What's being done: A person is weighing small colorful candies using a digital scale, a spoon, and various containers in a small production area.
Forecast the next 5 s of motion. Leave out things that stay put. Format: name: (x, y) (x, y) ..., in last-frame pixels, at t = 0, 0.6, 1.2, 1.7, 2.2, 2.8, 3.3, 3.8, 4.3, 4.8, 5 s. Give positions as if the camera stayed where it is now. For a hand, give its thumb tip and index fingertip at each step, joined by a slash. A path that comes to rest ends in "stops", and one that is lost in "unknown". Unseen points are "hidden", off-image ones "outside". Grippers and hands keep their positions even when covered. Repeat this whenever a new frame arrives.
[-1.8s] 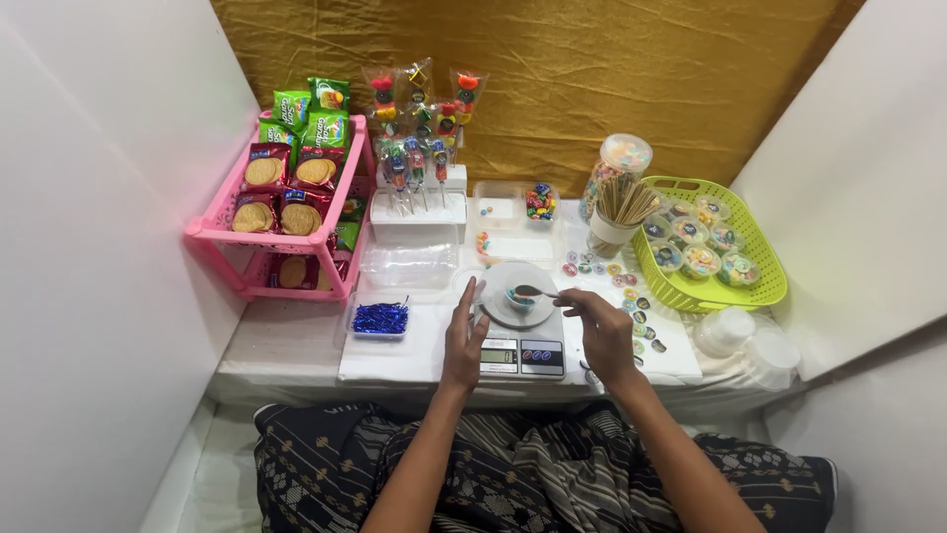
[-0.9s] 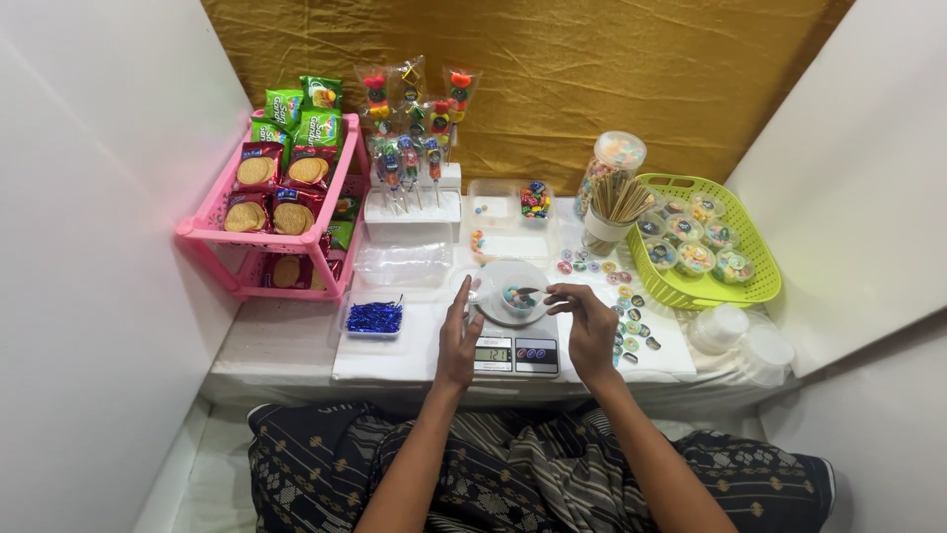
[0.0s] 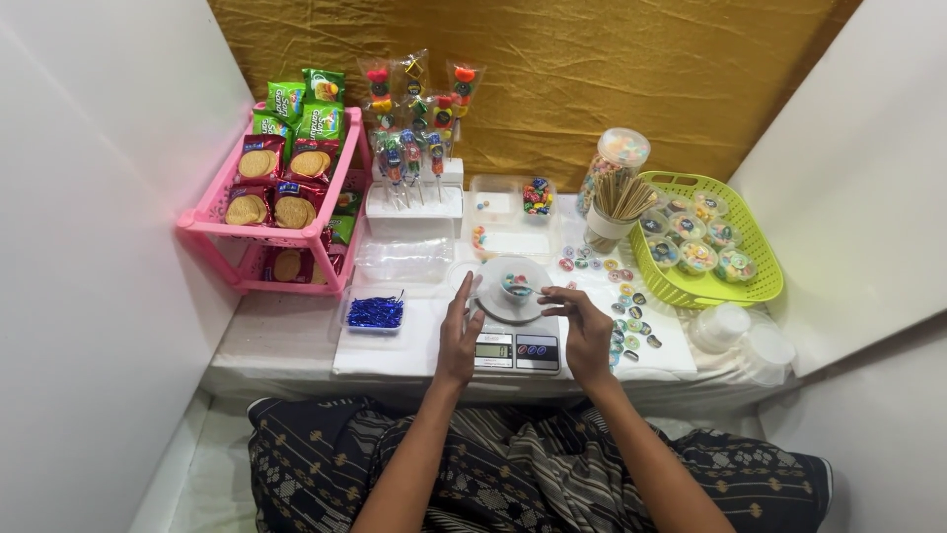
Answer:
small metal spoon: (533, 293) (536, 293) (544, 236) (504, 224) (499, 222) (506, 235) (555, 255) (543, 276) (546, 240) (513, 239) (509, 240)
right hand: (570, 297)/(548, 293) (580, 295)/(558, 292) (571, 229)/(552, 227) (535, 209)/(518, 210) (533, 210)/(516, 208) (549, 222)/(533, 223) (610, 246)/(590, 245) (575, 276)/(556, 274) (598, 238)/(576, 241) (542, 213)/(526, 224) (542, 217)/(525, 225)

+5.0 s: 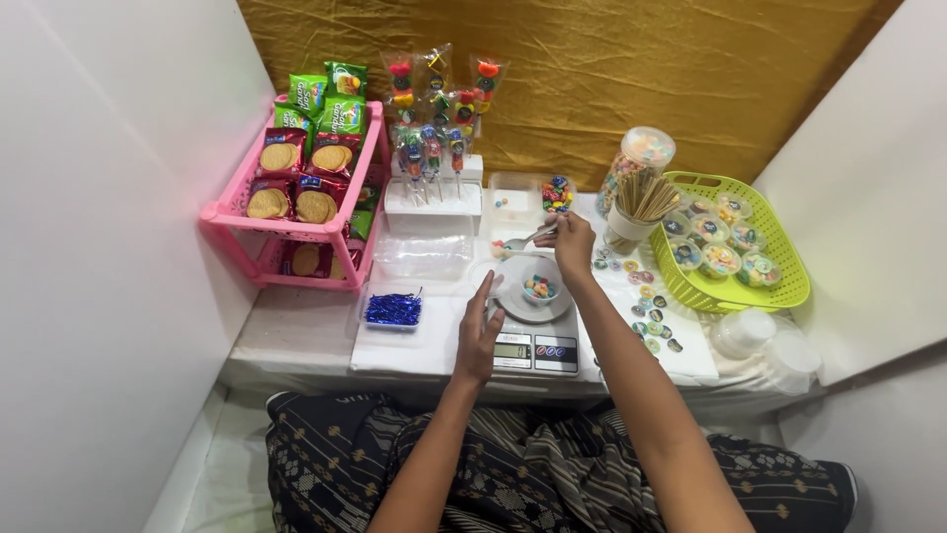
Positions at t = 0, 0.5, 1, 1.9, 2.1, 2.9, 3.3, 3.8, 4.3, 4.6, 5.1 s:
small metal spoon: (528, 238) (543, 234) (579, 275) (557, 283) (560, 281) (551, 231) (526, 234) stops
right hand: (563, 216)/(545, 223) (594, 225)/(576, 225) (625, 263)/(603, 268) (585, 290)/(568, 288) (588, 291)/(571, 291) (582, 226)/(564, 227) (559, 223)/(541, 228) (557, 228)/(539, 232) (560, 220)/(540, 228) stops

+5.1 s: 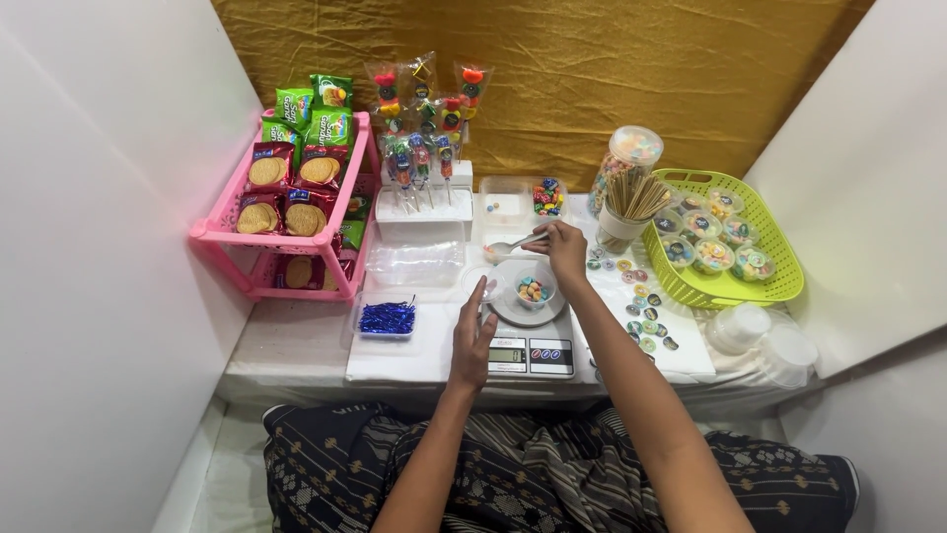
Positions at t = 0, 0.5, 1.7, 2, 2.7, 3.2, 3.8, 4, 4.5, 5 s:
small metal spoon: (516, 244) (517, 244) (548, 251) (564, 278) (538, 237) (509, 246) (551, 235) (540, 240) (516, 243) (516, 239)
right hand: (555, 226)/(536, 232) (561, 229)/(541, 232) (601, 244)/(581, 244) (619, 269)/(595, 272) (568, 237)/(549, 235) (542, 234)/(524, 237) (574, 206)/(561, 218) (565, 208)/(552, 222) (544, 218)/(532, 228) (561, 225)/(543, 229)

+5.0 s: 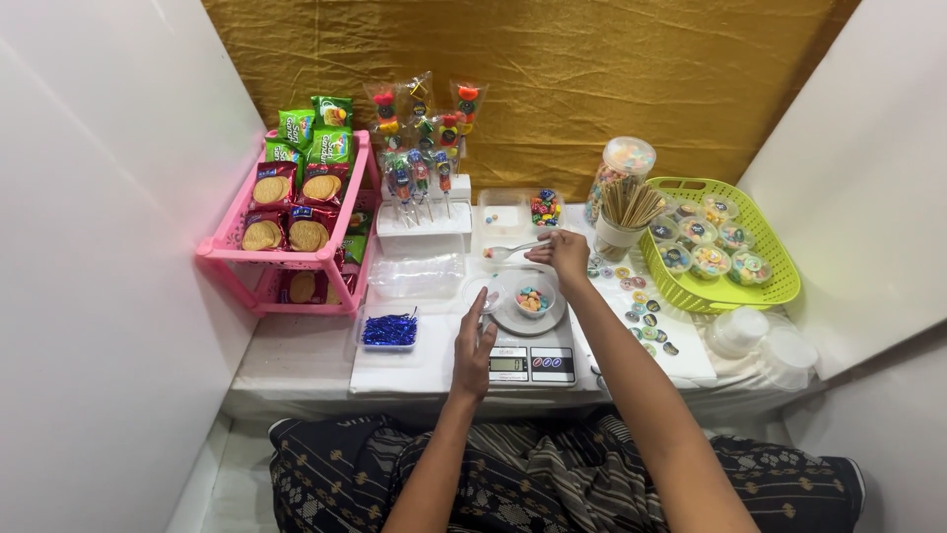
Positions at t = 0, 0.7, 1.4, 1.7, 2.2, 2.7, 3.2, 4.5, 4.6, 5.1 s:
small metal spoon: (515, 249) (561, 269) (557, 283) (558, 278) (559, 279) (560, 256) (564, 260) (557, 250) stops
clear lidded jar of colorful candies: (620, 173) (620, 173) (620, 173) (620, 173) (620, 173) (620, 173) (620, 173) (607, 172) (609, 170) (615, 144)
right hand: (558, 234)/(540, 238) (599, 246)/(583, 259) (577, 278)/(567, 279) (581, 272)/(571, 275) (593, 272)/(578, 275) (593, 263)/(579, 261) (585, 270)/(577, 259) (599, 162)/(633, 132) (602, 159)/(635, 128) (620, 132)/(648, 98)

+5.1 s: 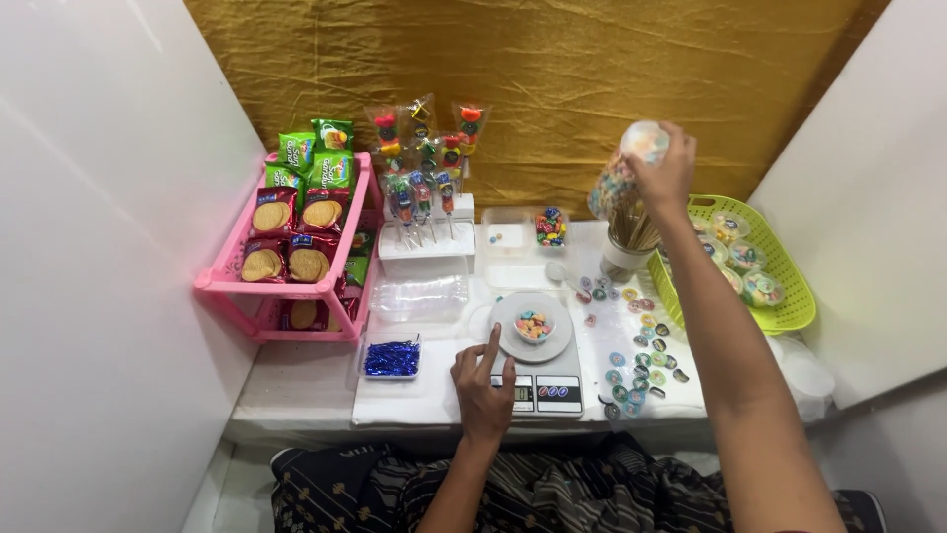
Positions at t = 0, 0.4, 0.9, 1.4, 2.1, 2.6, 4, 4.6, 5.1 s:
clear lidded jar of colorful candies: (626, 172) (633, 145) (615, 172) (614, 160) (613, 177) (614, 189) (610, 202) (606, 175) (560, 243)
left hand: (510, 360)/(497, 326) (509, 360)/(498, 325) (507, 361)/(498, 326) (508, 366)/(502, 328) (512, 366)/(504, 329) (514, 368)/(505, 329) (515, 368)/(508, 331) (514, 368)/(511, 334) (522, 371)/(476, 329)
right hand: (631, 158)/(660, 123) (667, 127)/(699, 101) (627, 161)/(665, 123) (622, 153)/(658, 107) (617, 167)/(639, 126) (616, 175)/(637, 144) (608, 187)/(629, 161) (615, 156)/(634, 127) (587, 221)/(598, 169)

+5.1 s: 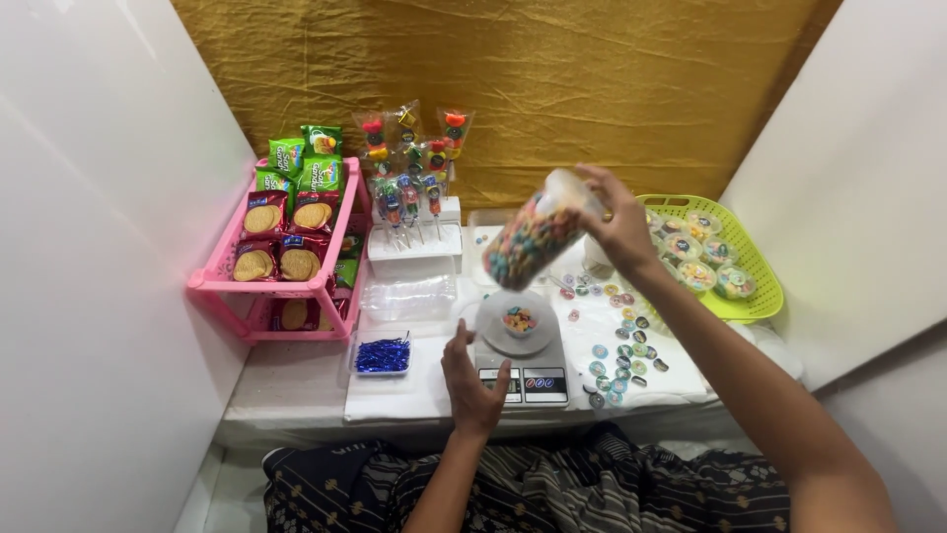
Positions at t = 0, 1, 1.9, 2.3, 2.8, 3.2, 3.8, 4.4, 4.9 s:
clear lidded jar of colorful candies: (539, 231) (500, 327) (498, 340) (480, 340) (483, 346) (482, 348) (489, 348) (483, 338) (485, 338)
left hand: (507, 361)/(463, 322) (517, 373)/(456, 334) (499, 384)/(459, 343) (464, 390)/(456, 346) (451, 372)/(465, 345) (431, 370)/(463, 336) (427, 364)/(458, 334) (427, 363)/(450, 331) (423, 362)/(443, 328)
right hand: (564, 214)/(573, 167) (507, 283)/(504, 261) (518, 296)/(517, 270) (488, 310)/(485, 272) (501, 338)/(486, 288) (506, 357)/(482, 296) (525, 368)/(483, 318) (506, 345)/(486, 274) (537, 379)/(486, 274)

